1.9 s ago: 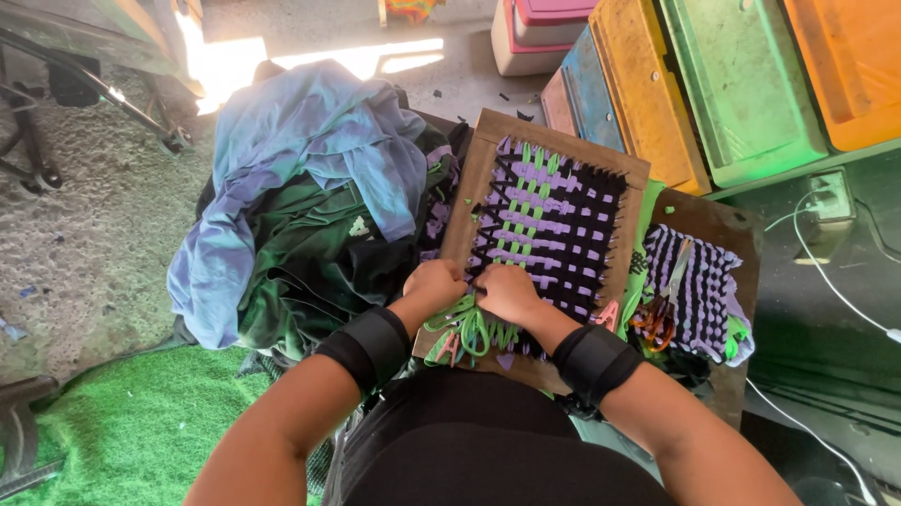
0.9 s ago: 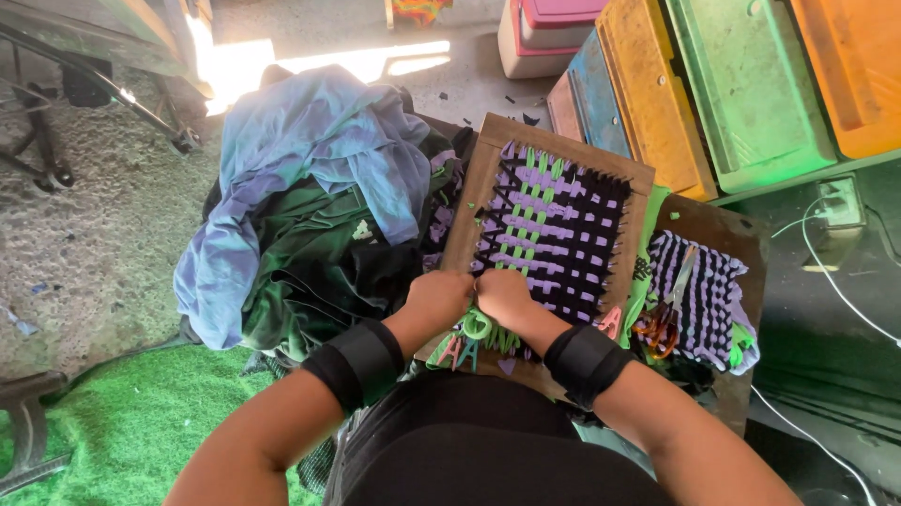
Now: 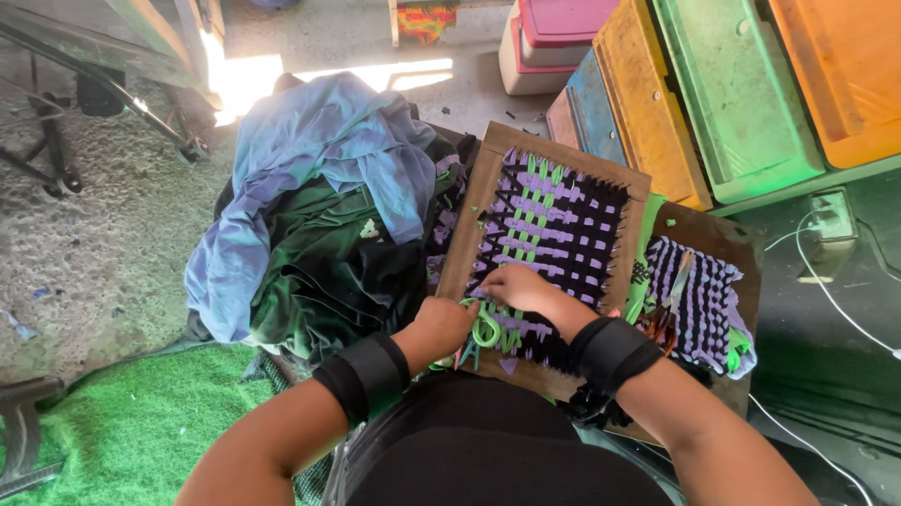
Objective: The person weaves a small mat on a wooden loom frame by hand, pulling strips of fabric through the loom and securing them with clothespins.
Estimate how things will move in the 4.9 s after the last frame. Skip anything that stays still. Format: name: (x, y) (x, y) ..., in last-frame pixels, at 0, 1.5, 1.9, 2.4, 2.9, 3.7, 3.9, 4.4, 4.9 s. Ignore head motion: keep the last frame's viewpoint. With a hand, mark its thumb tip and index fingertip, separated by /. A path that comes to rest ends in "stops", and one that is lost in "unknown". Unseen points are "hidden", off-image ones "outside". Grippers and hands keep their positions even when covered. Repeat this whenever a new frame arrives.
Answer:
green fabric strip: (483, 325) (521, 231) (514, 236) (489, 293) (505, 309) (492, 312) stops
left hand: (459, 327)/(477, 300) (464, 324)/(466, 296) (470, 318)/(465, 306) (473, 295)/(478, 290) (478, 305)/(480, 290) (461, 331)/(481, 288) (454, 338)/(476, 288) (456, 330)/(474, 292) (460, 330)/(478, 291)
right hand: (485, 293)/(484, 288) (546, 155)/(550, 161) (522, 177)/(524, 179) (504, 296)/(484, 289) (512, 293)/(508, 286) (489, 286)/(489, 275) (487, 285)/(487, 276) (483, 287)/(492, 286) (493, 281)/(488, 275)

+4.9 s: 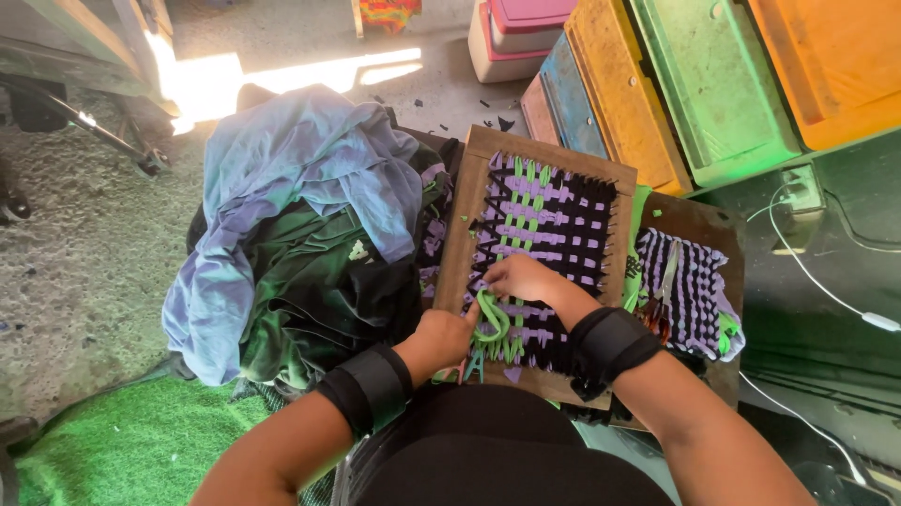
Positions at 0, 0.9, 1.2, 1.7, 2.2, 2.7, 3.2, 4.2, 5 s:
green fabric strip: (491, 316) (489, 317) (491, 318) (491, 316) (490, 317) (489, 318) (487, 291) (500, 237) (519, 236)
left hand: (460, 340)/(475, 298) (456, 345)/(476, 298) (456, 339)/(477, 297) (459, 339)/(478, 298) (457, 338)/(477, 299) (456, 339)/(476, 301) (460, 337)/(475, 297) (457, 351)/(491, 317) (475, 308)/(470, 301)
right hand: (490, 288)/(484, 280) (487, 285)/(485, 284) (490, 286)/(490, 282) (484, 290)/(483, 285) (484, 284)/(485, 285) (485, 289)/(482, 290) (496, 251)/(492, 259) (514, 183)/(511, 188) (540, 195)/(537, 192)

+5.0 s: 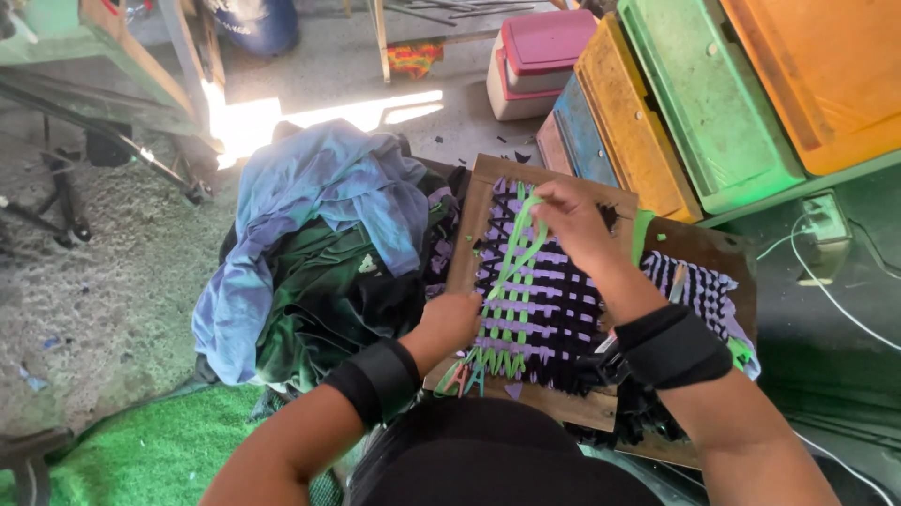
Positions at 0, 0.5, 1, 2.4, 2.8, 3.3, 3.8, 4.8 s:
green fabric strip: (517, 246) (520, 288) (497, 284) (489, 310) stops
left hand: (478, 318)/(474, 311) (472, 265)/(469, 264) (491, 307)/(481, 282) (467, 316)/(471, 305) (466, 318)/(476, 301) (465, 319)/(480, 288) stops
right hand: (536, 207)/(533, 205) (551, 274)/(539, 270) (509, 283)/(500, 269) (491, 288)/(488, 280) (494, 290)/(497, 283) (492, 289)/(494, 282) stops

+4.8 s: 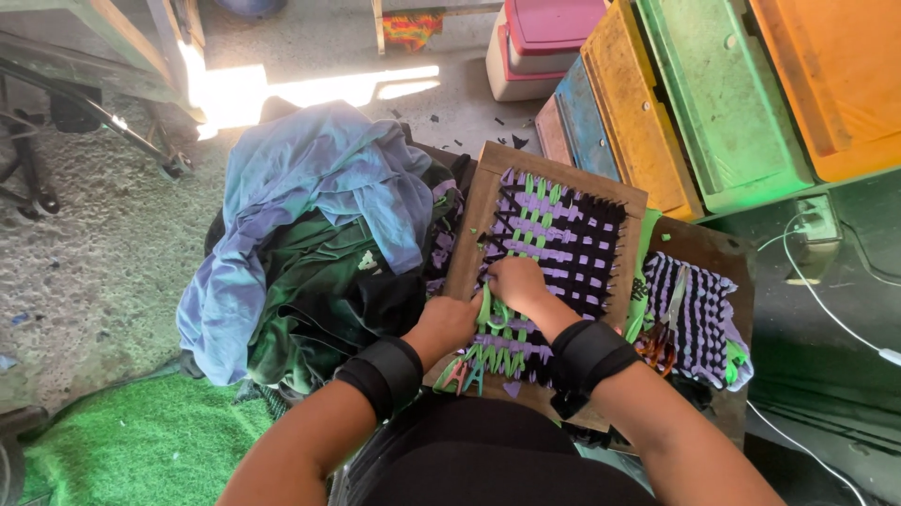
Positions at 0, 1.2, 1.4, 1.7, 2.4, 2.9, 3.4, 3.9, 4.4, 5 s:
green fabric strip: (491, 311) (492, 302) (495, 277) (514, 229) (506, 258) (518, 317) (506, 321) (493, 325) (493, 296) (490, 282)
left hand: (467, 320)/(481, 284) (468, 320)/(484, 284) (471, 318)/(485, 285) (478, 319)/(482, 279) (476, 309)/(481, 282) (487, 285)/(492, 268) (487, 294)/(493, 270) (476, 293)/(494, 267) (475, 307)/(486, 282) (476, 306)/(488, 270)
right hand: (495, 282)/(497, 280) (496, 275)/(499, 273) (505, 248)/(505, 253) (545, 176)/(541, 179) (520, 231)/(517, 233) (534, 366)/(533, 361) (527, 370)/(524, 367) (514, 383)/(508, 382) (495, 285)/(494, 286) (499, 269)/(500, 256)

